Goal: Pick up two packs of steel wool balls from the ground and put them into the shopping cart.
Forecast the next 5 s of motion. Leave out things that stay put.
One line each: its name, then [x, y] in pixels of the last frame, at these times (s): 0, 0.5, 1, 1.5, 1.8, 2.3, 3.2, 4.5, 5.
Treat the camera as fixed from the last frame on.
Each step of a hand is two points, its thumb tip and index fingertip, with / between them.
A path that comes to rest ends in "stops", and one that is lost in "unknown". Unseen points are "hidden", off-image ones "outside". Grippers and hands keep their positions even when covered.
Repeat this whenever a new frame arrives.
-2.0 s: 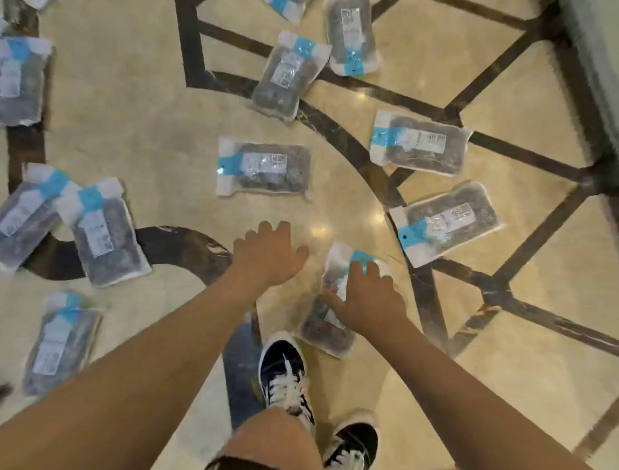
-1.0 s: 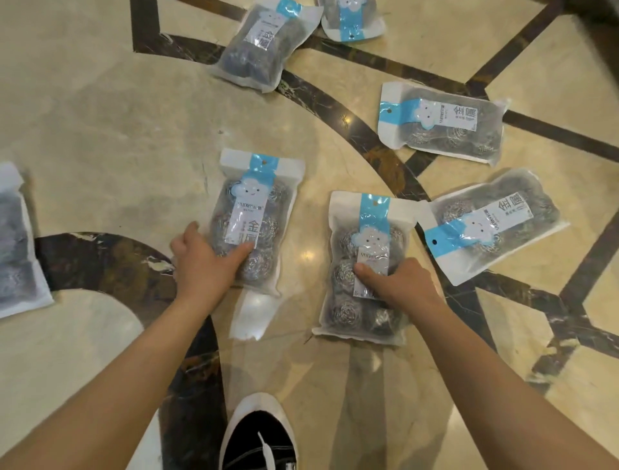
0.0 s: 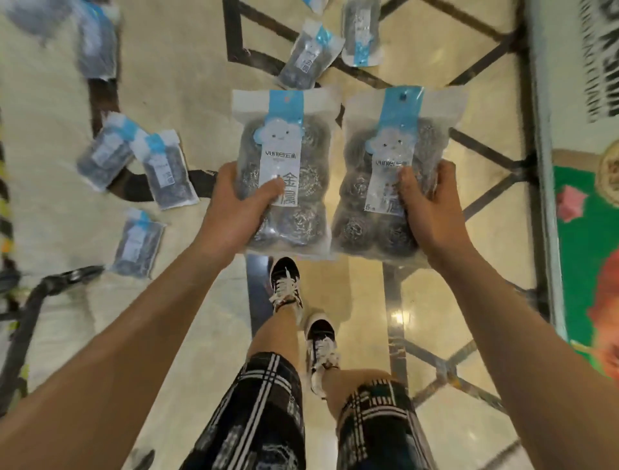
steel wool pack with blue label: [283, 172] hidden hidden outside outside outside outside hidden hidden
steel wool pack with blue label: [395, 174] hidden hidden outside outside outside outside hidden hidden

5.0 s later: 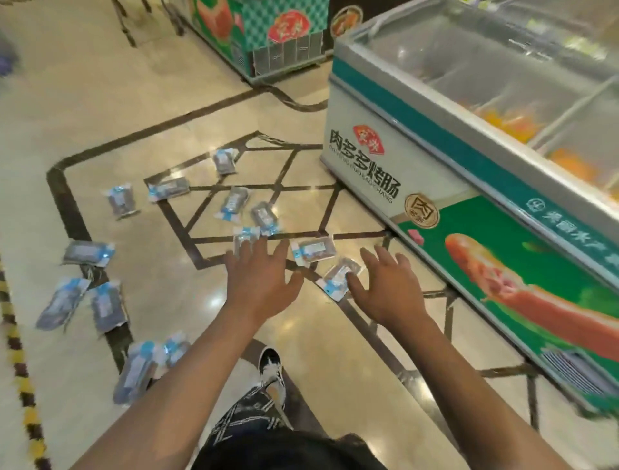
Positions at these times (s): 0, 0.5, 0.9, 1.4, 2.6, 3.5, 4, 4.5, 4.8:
steel wool pack with blue label: [313, 251] [313, 251] [313, 251] [313, 251] [301, 259] [315, 217] [345, 140] [424, 151] [445, 239]
steel wool pack with blue label: [339, 278] [339, 278] [339, 278] [339, 278] [343, 286] [352, 215] [396, 141] [464, 182] [447, 298]
left hand: [298, 270]/[284, 238] [323, 197]/[315, 184] [341, 187]/[329, 178] [327, 240]/[319, 235] [306, 263]/[291, 263] [318, 210]/[308, 212] [351, 120]/[333, 129] [428, 128]/[418, 132] [449, 218]/[449, 218]
right hand: [348, 274]/[363, 250] [363, 202]/[377, 197] [368, 190]/[380, 186] [339, 245]/[346, 243] [339, 291]/[354, 290] [348, 219]/[358, 221] [395, 146]/[402, 143] [459, 174]/[467, 190] [443, 275]/[443, 301]

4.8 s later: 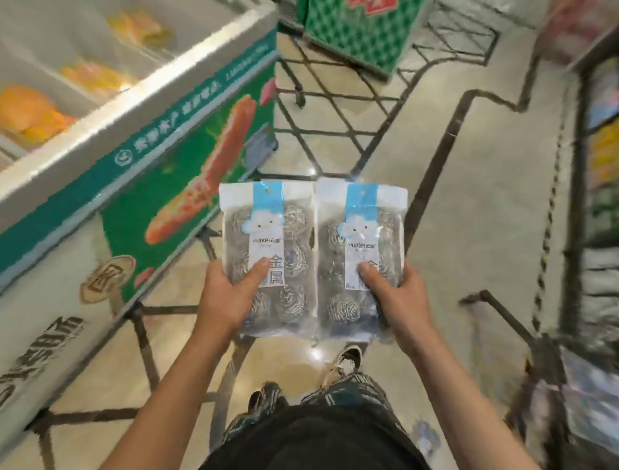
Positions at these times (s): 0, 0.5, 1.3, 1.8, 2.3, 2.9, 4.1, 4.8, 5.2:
steel wool pack with blue label: [269, 258] outside outside outside outside outside hidden hidden hidden
steel wool pack with blue label: [360, 258] outside outside outside outside outside hidden hidden hidden
left hand: [267, 260]/[249, 257] [609, 315]/[587, 305] outside outside outside outside outside outside outside
right hand: [359, 266]/[371, 263] outside outside outside outside outside outside outside outside

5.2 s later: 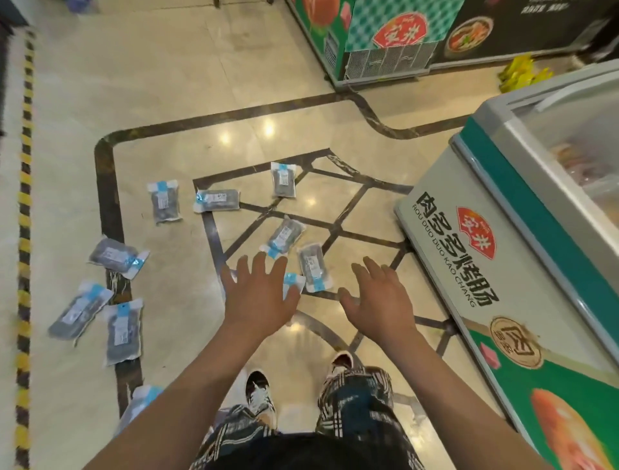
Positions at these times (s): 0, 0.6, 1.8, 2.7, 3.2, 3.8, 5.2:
steel wool pack with blue label: [293, 285] [293, 285] [284, 294] [289, 284] [281, 257] [263, 366] hidden
steel wool pack with blue label: [313, 267] [313, 267] [324, 270] [319, 266] [311, 222] [285, 273] hidden
left hand: [296, 282]/[282, 258] [325, 251]/[309, 248] [283, 297]/[275, 294] [293, 281]/[282, 289] [286, 248]/[272, 262] [275, 367]/[257, 391] unknown
right hand: [342, 292]/[355, 270] [354, 243]/[357, 234] [328, 270]/[334, 258] [318, 271]/[322, 270] [307, 220]/[310, 223] [282, 273]/[281, 268] unknown

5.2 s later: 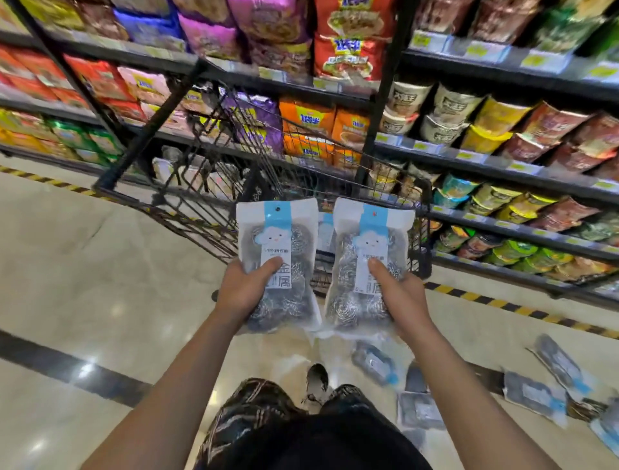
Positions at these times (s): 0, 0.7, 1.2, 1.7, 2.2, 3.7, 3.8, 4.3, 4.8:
steel wool pack with blue label: [278, 265] [286, 214] [285, 233] [286, 230] hidden hidden hidden hidden hidden
steel wool pack with blue label: [368, 267] [361, 218] [361, 245] [358, 241] [350, 194] hidden hidden hidden hidden
left hand: [282, 258]/[266, 261] [294, 209]/[276, 218] [293, 239]/[274, 231] [296, 235]/[285, 226] [314, 175]/[316, 166] outside outside outside outside
right hand: [368, 260]/[373, 267] [356, 207]/[365, 230] [354, 249]/[376, 239] [351, 239]/[368, 235] [345, 186]/[365, 190] outside outside unknown

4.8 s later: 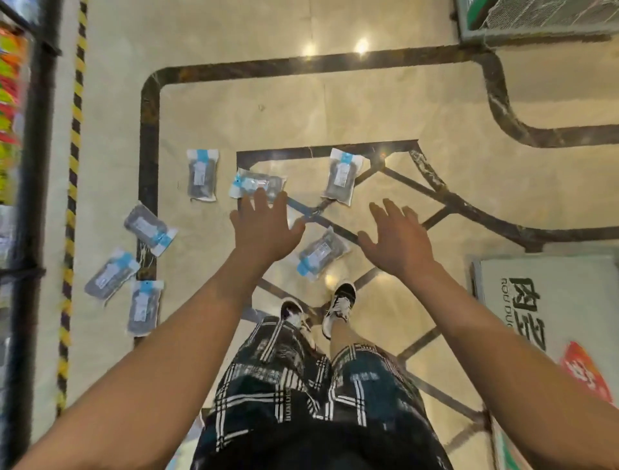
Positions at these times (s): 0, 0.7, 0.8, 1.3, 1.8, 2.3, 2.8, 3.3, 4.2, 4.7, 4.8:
steel wool pack with blue label: [258, 185] [258, 185] [257, 186] [277, 216] [290, 229] [280, 222] [238, 207] [68, 462] outside outside outside
steel wool pack with blue label: [322, 253] [318, 256] [319, 255] [330, 227] [328, 229] [326, 214] [294, 163] [75, 368] outside outside outside
left hand: [300, 219]/[279, 195] [283, 205]/[271, 193] [281, 199]/[269, 185] [293, 240]/[287, 230] [294, 239]/[284, 240] [284, 227]/[272, 229] [227, 208]/[211, 219] outside outside outside outside
right hand: [361, 231]/[375, 204] [324, 247]/[320, 234] [328, 248]/[326, 237] [329, 236]/[345, 234] [324, 238]/[339, 234] [323, 217]/[336, 215] [288, 161]/[304, 159] [49, 392]/[77, 344] outside outside outside

